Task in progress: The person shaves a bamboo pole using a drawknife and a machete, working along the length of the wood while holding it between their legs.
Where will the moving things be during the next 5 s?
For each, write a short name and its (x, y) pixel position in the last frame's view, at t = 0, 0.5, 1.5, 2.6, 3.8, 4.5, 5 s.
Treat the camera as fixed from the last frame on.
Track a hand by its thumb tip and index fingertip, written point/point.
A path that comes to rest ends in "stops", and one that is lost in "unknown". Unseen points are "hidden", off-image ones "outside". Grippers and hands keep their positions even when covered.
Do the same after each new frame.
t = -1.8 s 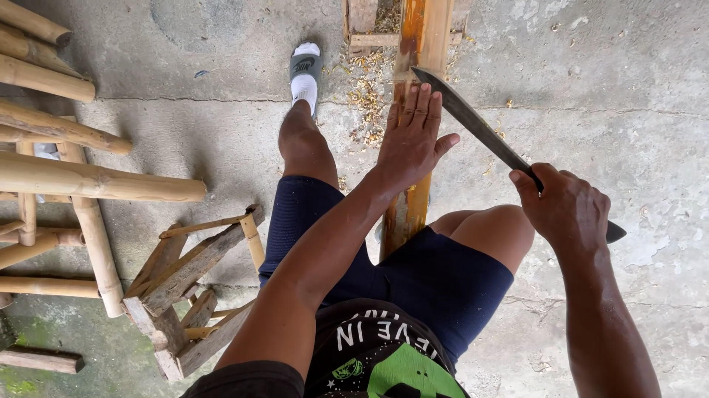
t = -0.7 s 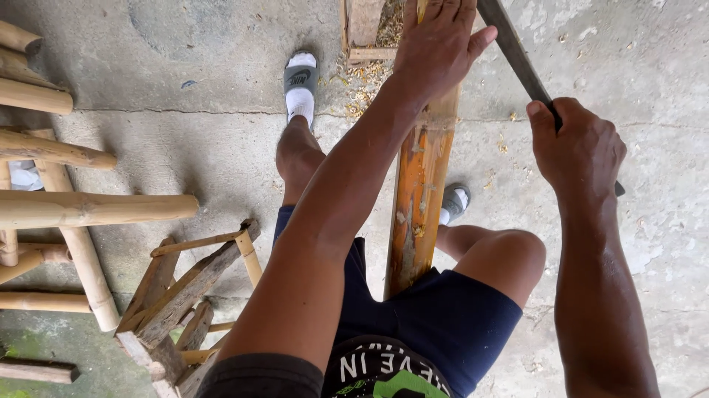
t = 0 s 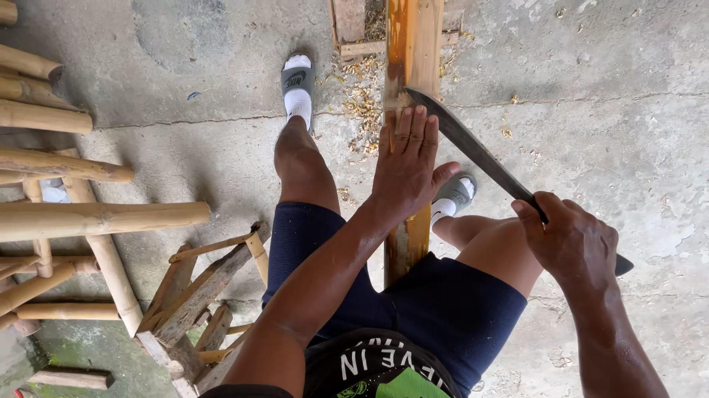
machete with black handle: (505, 181) (510, 131) (503, 177) (527, 69) (467, 68) (464, 16) (457, 34)
left hand: (459, 168)/(431, 115) (459, 108)/(433, 60) (455, 164)/(431, 113) (482, 25)/outside (391, 42)/(367, 63) outside (371, 34)/(358, 35)
right hand: (515, 205)/(534, 212) (515, 156)/(533, 172) (515, 206)/(531, 213) (532, 96)/(544, 115) (514, 69)/(542, 87) outside/(538, 4) (518, 32)/(532, 39)

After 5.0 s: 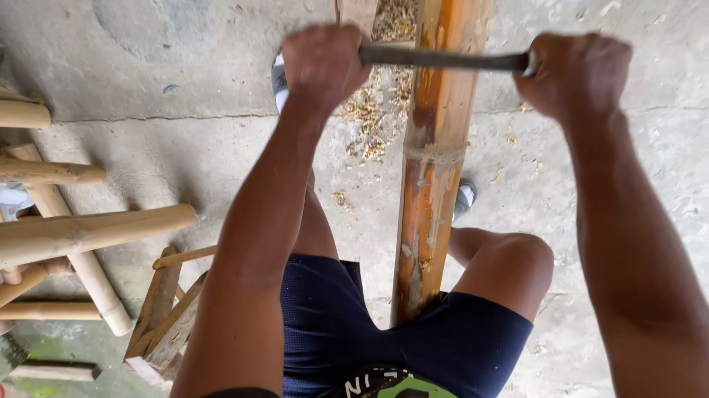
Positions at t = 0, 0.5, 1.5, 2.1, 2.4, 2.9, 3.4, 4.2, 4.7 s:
machete with black handle: (465, 61) (463, 128) (469, 6) (444, 219) (441, 183) (438, 187) (460, 82) (434, 185) (436, 131)
left hand: (369, 56)/(354, 56) (370, 120)/(359, 124) outside (367, 196)/(364, 200) (366, 165)/(359, 171) (362, 165)/(354, 173) (367, 62)/(361, 68) (359, 169)/(354, 172) (356, 126)/(349, 131)
right hand: (532, 61)/(547, 71) (516, 119)/(535, 131) (531, 22)/(547, 5) (483, 221)/(494, 222) (487, 183)/(498, 187) (494, 177)/(497, 179) (518, 94)/(521, 95) (492, 180)/(494, 190) (499, 131)/(503, 138)

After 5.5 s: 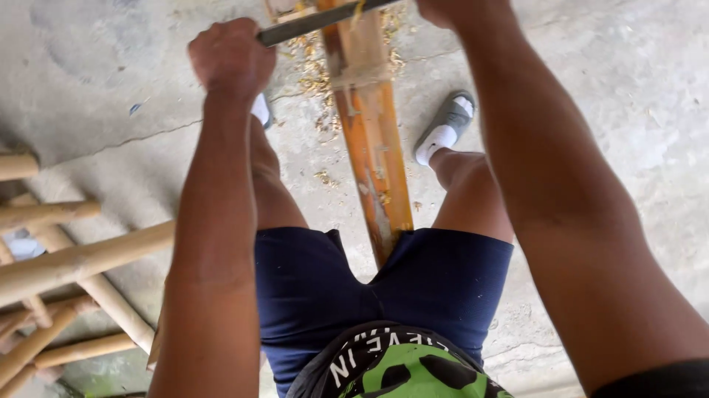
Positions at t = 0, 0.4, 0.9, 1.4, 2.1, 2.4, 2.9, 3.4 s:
machete with black handle: (346, 11) (372, 87) (386, 183) (385, 90) (402, 151) (403, 118) (396, 108) (411, 52)
left hand: (264, 42)/(251, 51) (299, 105)/(290, 113) (324, 198)/(312, 197) (305, 102)/(301, 102) (325, 156)/(323, 164) (330, 122)/(321, 134) (318, 118)/(312, 129) (323, 44)/(318, 51)
right hand: (450, 3)/(449, 0) (440, 62)/(436, 63) (449, 166)/(449, 171) (457, 76)/(449, 79) (449, 134)/(454, 136) (453, 116)/(454, 120) (450, 94)/(448, 101) (453, 59)/(466, 65)

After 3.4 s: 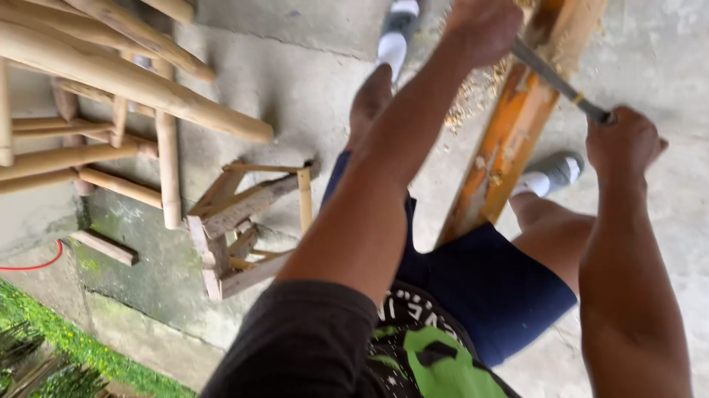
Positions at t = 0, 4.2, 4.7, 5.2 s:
left hand: (501, 38)/(492, 42) (324, 190)/(322, 188) (395, 168)/(385, 165) (443, 153)/(429, 147)

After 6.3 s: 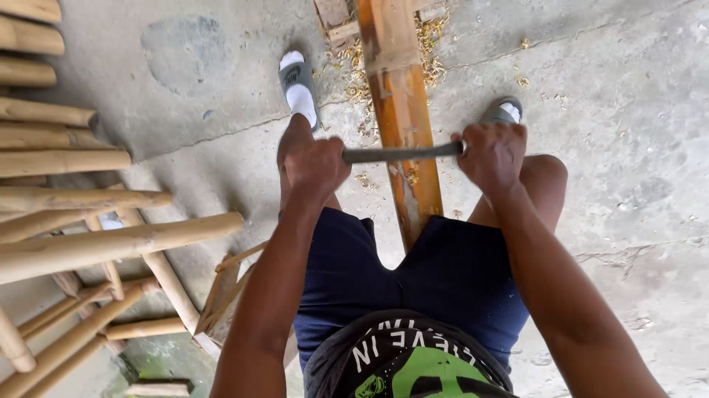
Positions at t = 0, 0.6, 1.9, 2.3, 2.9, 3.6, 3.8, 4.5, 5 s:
machete with black handle: (412, 154) (419, 161) outside outside (429, 161) (443, 141) (444, 135) (450, 77) (450, 86)
left hand: (341, 155)/(335, 157) (349, 159)/(341, 154) outside outside (355, 156)/(347, 158) (367, 142)/(359, 141) (385, 155)/(363, 150) (409, 91)/(386, 94) (408, 101)/(386, 102)
right hand: (453, 134)/(468, 147) (467, 152)/(468, 151) outside outside (471, 146)/(481, 153) (454, 156)/(478, 133) (450, 141)/(463, 130) (436, 80)/(446, 79) (432, 94)/(445, 90)

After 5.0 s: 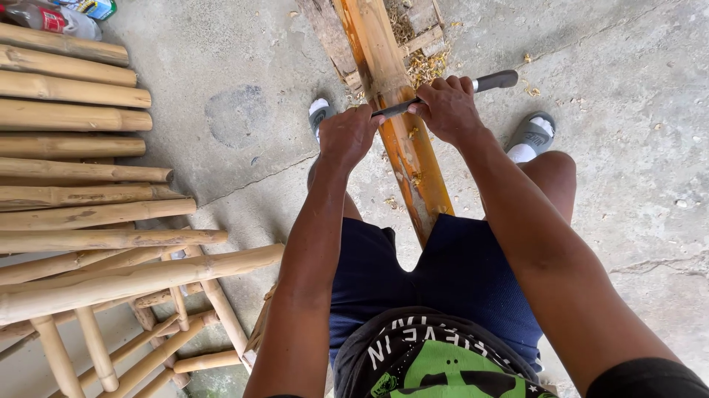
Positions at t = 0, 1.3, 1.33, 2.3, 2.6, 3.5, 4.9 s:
machete with black handle: (422, 99) (440, 114) (438, 108) (436, 131) (445, 151) (435, 87) (431, 86)
left hand: (384, 118)/(366, 122) (398, 133)/(380, 139) (397, 128)/(379, 133) (395, 149)/(378, 149) (406, 169)/(388, 174) (390, 111)/(372, 116) (400, 114)/(388, 122)
right hand: (408, 110)/(422, 105) (422, 122)/(437, 118) (421, 116)/(437, 113) (420, 138)/(436, 134) (429, 158)/(447, 157) (416, 100)/(430, 90) (425, 96)/(441, 84)

